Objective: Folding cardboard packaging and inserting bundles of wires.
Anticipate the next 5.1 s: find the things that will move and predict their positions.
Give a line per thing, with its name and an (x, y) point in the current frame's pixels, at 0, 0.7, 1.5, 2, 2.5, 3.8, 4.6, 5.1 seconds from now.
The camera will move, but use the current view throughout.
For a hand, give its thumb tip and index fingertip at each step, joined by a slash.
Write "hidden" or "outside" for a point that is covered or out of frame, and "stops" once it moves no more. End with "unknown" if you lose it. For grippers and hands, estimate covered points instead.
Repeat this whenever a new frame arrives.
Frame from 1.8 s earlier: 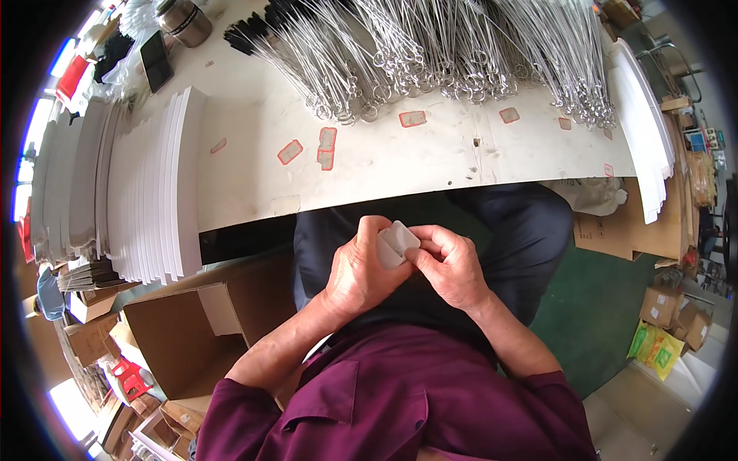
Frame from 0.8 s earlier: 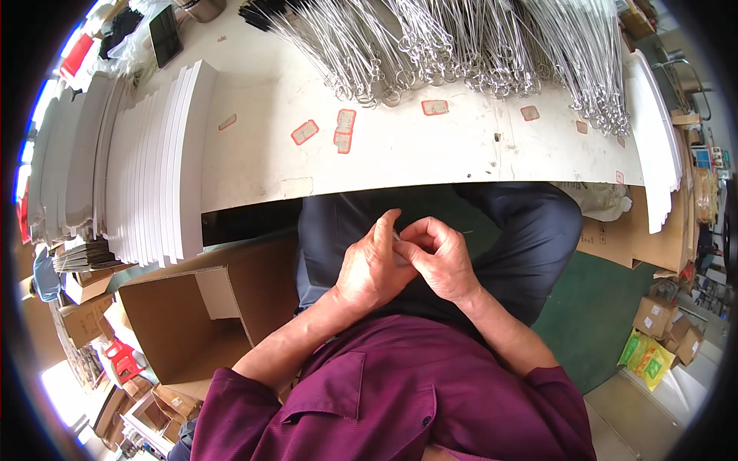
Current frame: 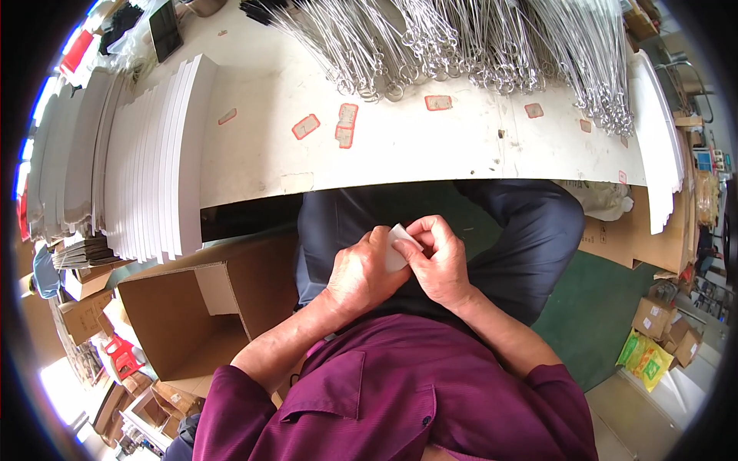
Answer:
long white cardboard box: (398, 249) (399, 246) (401, 246) (399, 246) (394, 240) (192, 143) (200, 142) (200, 142)
left hand: (405, 261)/(387, 241) (409, 259)/(392, 234) (407, 262)/(392, 234) (408, 263)/(392, 235) (405, 258)/(387, 228) (208, 109)/(199, 107) (300, 143)/(296, 116) (304, 141)/(298, 116)
right hand: (399, 239)/(408, 233) (406, 233)/(416, 231) (412, 228)/(417, 234) (412, 228)/(417, 238) (401, 251)/(406, 219) (487, 190)/(487, 188) (641, 199)/(659, 191) (641, 204)/(659, 196)

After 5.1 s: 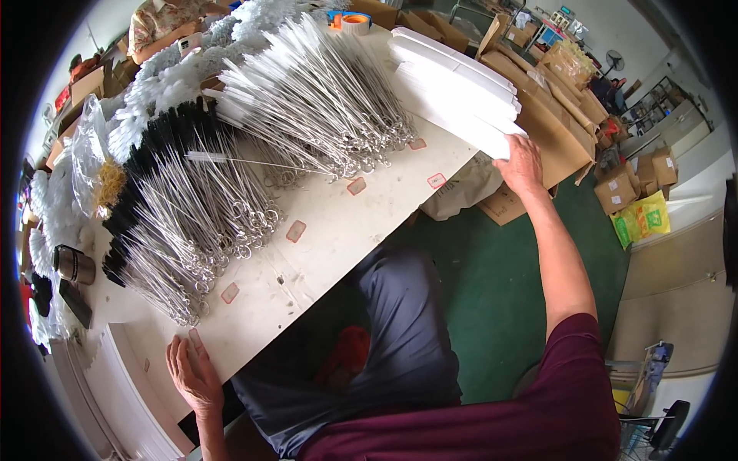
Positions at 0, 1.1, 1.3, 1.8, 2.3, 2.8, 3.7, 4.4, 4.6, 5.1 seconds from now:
long white cardboard box: (452, 113) (246, 331) (241, 333) (232, 334) (230, 335) (230, 339) (245, 328) (245, 321) (249, 326) (261, 327)
left hand: (196, 355)/(181, 341) (287, 341)/(259, 301) (276, 338)/(251, 296) (262, 333)/(242, 301) (268, 336)/(244, 297) (268, 341)/(246, 306) (252, 350)/(223, 317) (249, 347)/(217, 316) (253, 348)/(222, 321) (277, 356)/(236, 327)
right hand: (497, 161)/(506, 135) (310, 326)/(276, 303) (305, 325)/(276, 298) (295, 314)/(303, 283) (298, 302)/(300, 291) (294, 297)/(298, 305) (297, 317)/(269, 286) (289, 311)/(260, 280) (292, 314)/(264, 283) (281, 350)/(250, 316)

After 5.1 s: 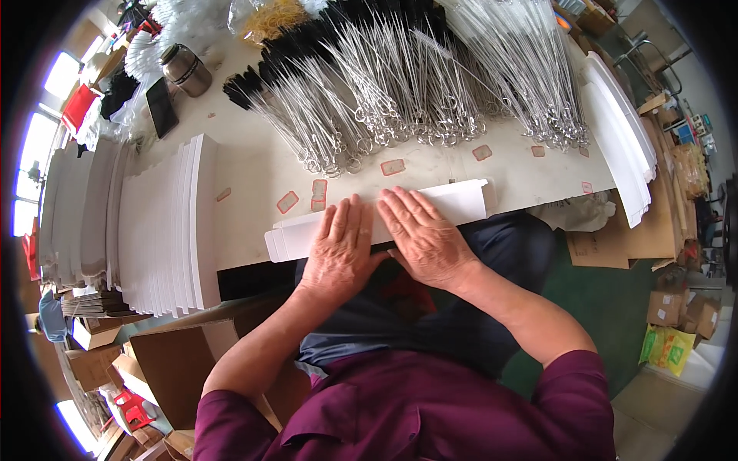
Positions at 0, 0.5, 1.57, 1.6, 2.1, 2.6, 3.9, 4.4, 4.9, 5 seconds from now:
long white cardboard box: (378, 219) (384, 220) (368, 284) (367, 285) (368, 292) (369, 299) (387, 289) stops
left hand: (379, 254)/(361, 205) (312, 251)/(294, 213) (392, 292)/(376, 245) (393, 292)/(377, 243) (400, 286)/(385, 241) (401, 289)/(387, 260) (397, 298)/(379, 277) (399, 299)/(379, 274) stops
right hand: (390, 249)/(386, 201) (457, 224)/(465, 180) (413, 261)/(415, 247) (414, 260)/(415, 249) (400, 270)/(402, 270) (398, 275)/(398, 258) (395, 264)/(403, 276) (395, 263)/(405, 275) (391, 273)/(394, 269) (388, 279)/(390, 262)

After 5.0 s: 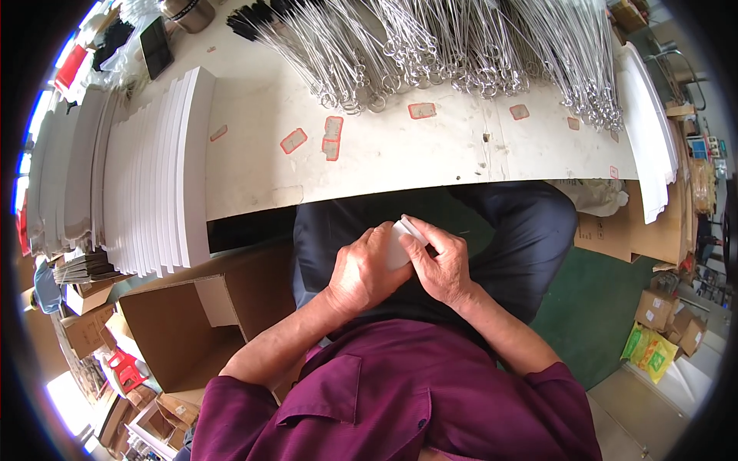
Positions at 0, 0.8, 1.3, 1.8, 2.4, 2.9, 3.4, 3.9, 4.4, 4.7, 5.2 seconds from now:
long white cardboard box: (400, 244) (395, 247) (330, 227) (302, 142) (266, 104) (272, 125) stops
bundle of black-bristled wire brushes: hidden hidden hidden hidden hidden hidden (282, 46) outside outside (472, 50) (603, 126)
left hand: (407, 257)/(392, 224) (405, 261)/(389, 223) (348, 244)/(350, 194) (286, 160)/(321, 120) (291, 90)/(259, 69) (317, 106)/(313, 93) (313, 82)/(307, 87) (223, 11)/(230, 13) (318, 138)/(302, 135) (445, 233)/(442, 232) (518, 172)/(524, 163)
right hand: (403, 237)/(407, 218) (400, 247)/(401, 216) (462, 197)/(457, 169) (401, 198)/(404, 177) (452, 145)/(442, 143) (442, 147)/(438, 144) (437, 144)/(435, 140) (321, 103)/(321, 65) (366, 36)/(302, 71) (493, 73)/(412, 71) (587, 129)/(564, 122)

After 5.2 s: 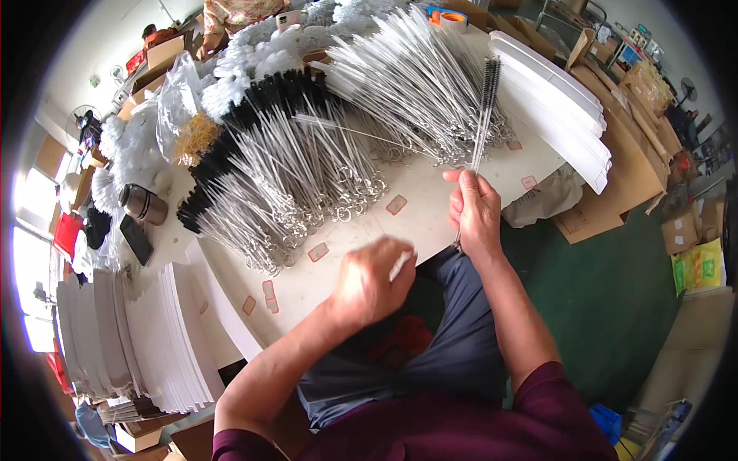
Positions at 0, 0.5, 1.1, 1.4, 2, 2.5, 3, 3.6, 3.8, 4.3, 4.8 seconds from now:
bundle of black-bristled wire brushes: (477, 156) (475, 153) (437, 105) (431, 107) (390, 125) (413, 150) (348, 223) (312, 240) (310, 237) (292, 261) (324, 292)
bundle of white-bristled wire brushes: hidden (407, 143) (376, 108) (327, 77) (300, 100) (244, 138) (287, 303) (283, 297) (280, 298) (273, 311) (313, 306)
left hand: (408, 260)/(408, 250) (432, 169)/(422, 175) (374, 111)/(366, 118) (265, 26)/(281, 38) (230, 45)/(259, 47) (100, 61)/(145, 45) (225, 194)/(247, 220) (175, 191)/(199, 186) (185, 207)/(203, 209) (190, 243)/(208, 248) (214, 240)/(224, 245)
right hand: (462, 173)/(441, 180) (466, 174)/(446, 183) (432, 119)/(414, 131) (426, 111)/(410, 125) (390, 139)/(370, 163) (409, 162)/(397, 180) (348, 228)/(319, 239) (341, 267)/(326, 279) (341, 273)/(330, 290) (325, 293)/(311, 304) (351, 318)/(341, 328)

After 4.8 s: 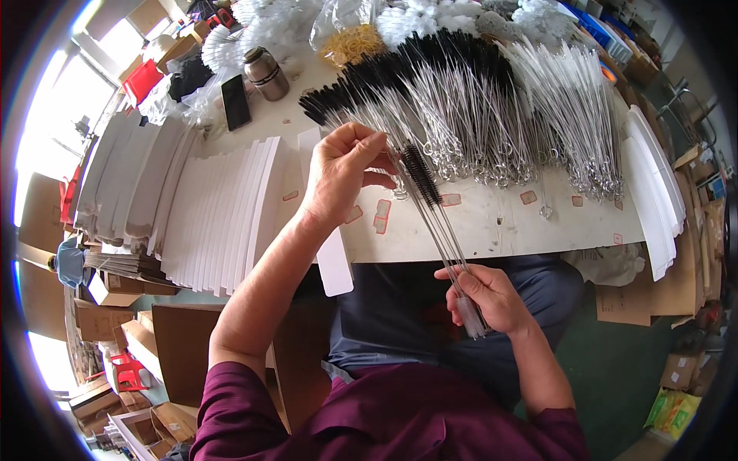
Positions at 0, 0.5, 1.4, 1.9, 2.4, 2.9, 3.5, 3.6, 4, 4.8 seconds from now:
long white cardboard box: (323, 219) (323, 219) (323, 219) (322, 210) (321, 210) (308, 192) (348, 216) (350, 207) (375, 266) (423, 301)
bundle of black-bristled wire brushes: (445, 236) (445, 244) (442, 253) (444, 254) (417, 306) (422, 307) hidden hidden hidden hidden
bundle of white-bristled wire brushes: (439, 242) (443, 254) (439, 255) (440, 255) (414, 310) (419, 310) hidden hidden hidden hidden
left hand: (378, 131)/(383, 143) (399, 194)/(404, 188) (437, 234)/(434, 248) (332, 215)/(299, 200) (325, 197)/(341, 190) (324, 192)/(338, 180) (382, 234)/(401, 227) (393, 241)/(409, 235) (411, 315)/(433, 269) (420, 316)/(415, 290)
right hand: (461, 272)/(438, 277) (460, 277)/(435, 285) (458, 279)/(452, 265) (460, 279)/(451, 271) (448, 330)/(432, 331) (451, 329)/(439, 335) (406, 301)/(418, 266) (411, 305)/(425, 269) (457, 320)/(465, 299) (473, 271)/(473, 259)

